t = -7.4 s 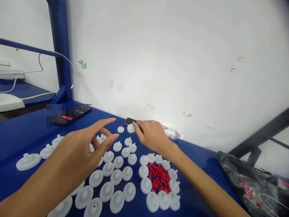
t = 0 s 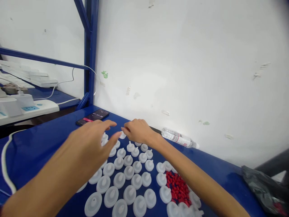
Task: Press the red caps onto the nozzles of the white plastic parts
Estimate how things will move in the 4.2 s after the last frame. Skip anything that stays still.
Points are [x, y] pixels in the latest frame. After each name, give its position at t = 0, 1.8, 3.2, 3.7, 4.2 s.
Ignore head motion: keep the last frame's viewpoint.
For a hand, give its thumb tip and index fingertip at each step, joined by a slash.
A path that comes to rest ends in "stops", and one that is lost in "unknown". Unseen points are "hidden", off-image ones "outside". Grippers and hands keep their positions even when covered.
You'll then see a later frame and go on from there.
right hand: [122, 129]/[128, 136] [191, 180]/[183, 182] [200, 156]/[190, 160] [198, 155]/[188, 157] [196, 156]/[186, 158]

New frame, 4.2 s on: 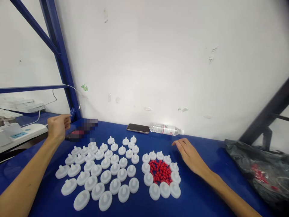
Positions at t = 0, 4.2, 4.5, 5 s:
right hand: [177, 142]/[172, 146] [170, 148]/[171, 143] stops

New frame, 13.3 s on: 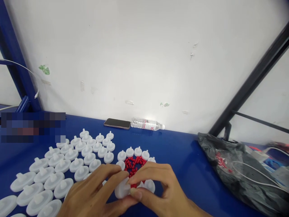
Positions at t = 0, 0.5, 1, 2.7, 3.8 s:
white plastic part with nozzle: [122, 189] [144, 160] [159, 140] hidden [154, 148]
small red cap: [134, 186] hidden hidden hidden [156, 144]

